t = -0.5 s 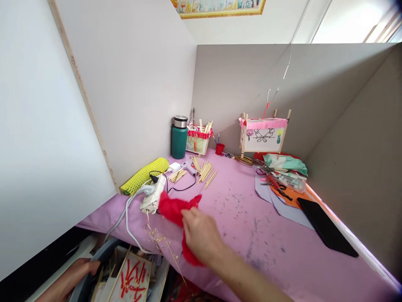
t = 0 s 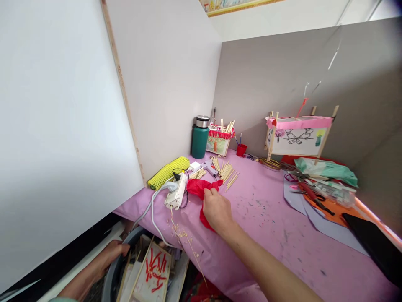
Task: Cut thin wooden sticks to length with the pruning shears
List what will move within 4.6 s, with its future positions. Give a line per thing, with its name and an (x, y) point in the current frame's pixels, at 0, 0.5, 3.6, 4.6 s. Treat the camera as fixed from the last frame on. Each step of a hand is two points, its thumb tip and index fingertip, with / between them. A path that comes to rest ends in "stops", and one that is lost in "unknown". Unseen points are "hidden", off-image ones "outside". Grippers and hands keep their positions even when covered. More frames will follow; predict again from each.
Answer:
red cloth: (203, 195) (175, 233) (193, 210) (178, 220)
gray waste bin: (144, 270) (143, 279) (144, 264) (147, 266)
right hand: (206, 205)/(202, 204) (183, 254)/(174, 244) (197, 206)/(194, 205) (184, 217)/(181, 218)

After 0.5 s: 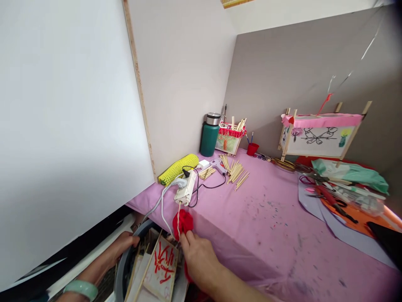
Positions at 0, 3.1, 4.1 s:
red cloth: (183, 226) (202, 206) (187, 215)
gray waste bin: (153, 267) (153, 253) (156, 256)
right hand: (191, 248)/(182, 237) (206, 202)/(203, 201) (193, 213)/(191, 213)

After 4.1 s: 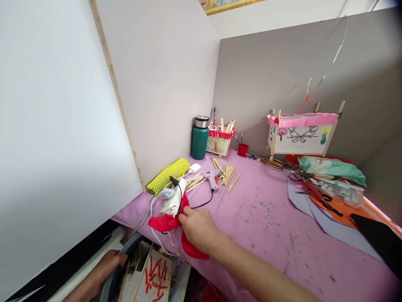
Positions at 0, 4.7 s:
red cloth: (179, 225) (228, 246)
left hand: (125, 260)/(121, 262) (158, 292)/outside
right hand: (185, 222)/(183, 223) (239, 261)/(229, 248)

